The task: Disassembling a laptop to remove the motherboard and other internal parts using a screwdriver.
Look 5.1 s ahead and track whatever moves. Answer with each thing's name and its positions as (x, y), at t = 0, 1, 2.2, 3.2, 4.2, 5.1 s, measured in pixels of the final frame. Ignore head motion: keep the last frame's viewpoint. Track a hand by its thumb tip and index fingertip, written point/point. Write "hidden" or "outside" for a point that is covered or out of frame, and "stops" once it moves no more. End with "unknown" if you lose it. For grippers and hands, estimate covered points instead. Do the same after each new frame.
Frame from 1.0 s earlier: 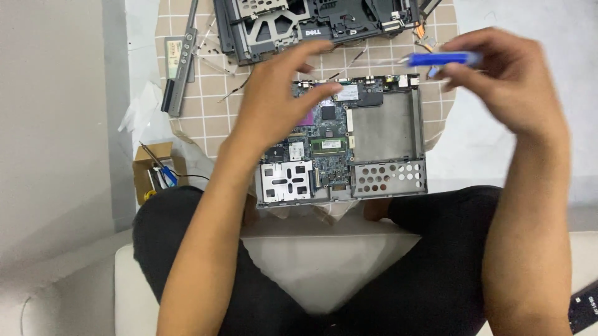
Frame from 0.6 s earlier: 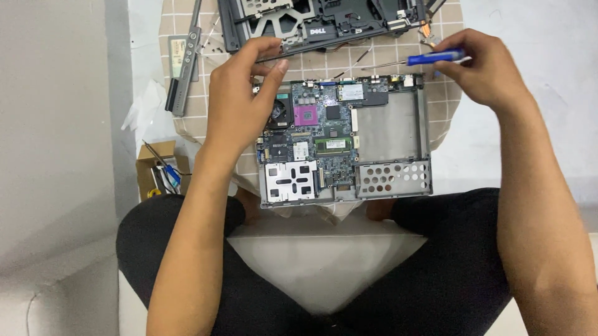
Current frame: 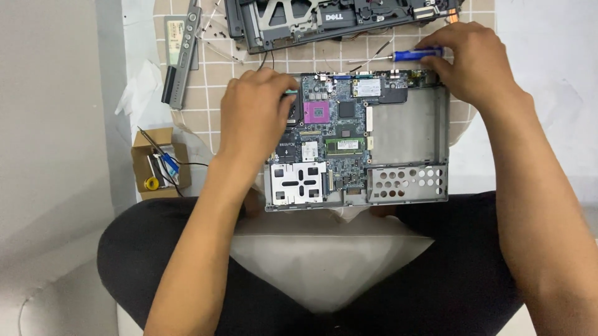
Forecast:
blue-handled screwdriver: (400, 57) (390, 51) (390, 57) (391, 55) (383, 63) (383, 63)
left hand: (287, 98)/(294, 87) (299, 96)/(302, 92) (314, 104)/(317, 97) (313, 102)/(319, 99) (280, 50)/(276, 53) outside
right hand: (429, 61)/(423, 45) (423, 62)/(420, 42) (413, 66)/(416, 52) (413, 69)/(413, 52) (419, 65)/(422, 43) (416, 54)/(420, 50)

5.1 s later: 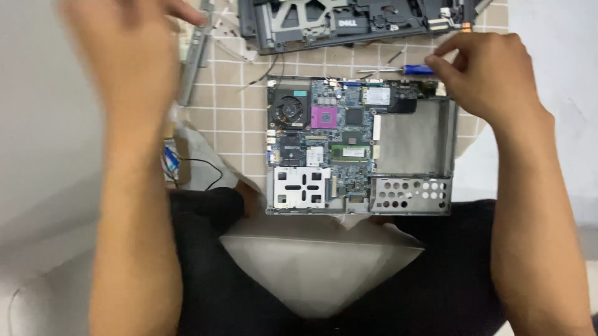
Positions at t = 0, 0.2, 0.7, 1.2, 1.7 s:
left hand: outside outside (157, 211)/(153, 205) (171, 208)/(160, 198) (166, 189)/(164, 185)
right hand: (439, 61)/(443, 57) (438, 59)/(455, 67) (460, 70)/(468, 75) (463, 95)/(469, 97) (471, 120)/(483, 121)

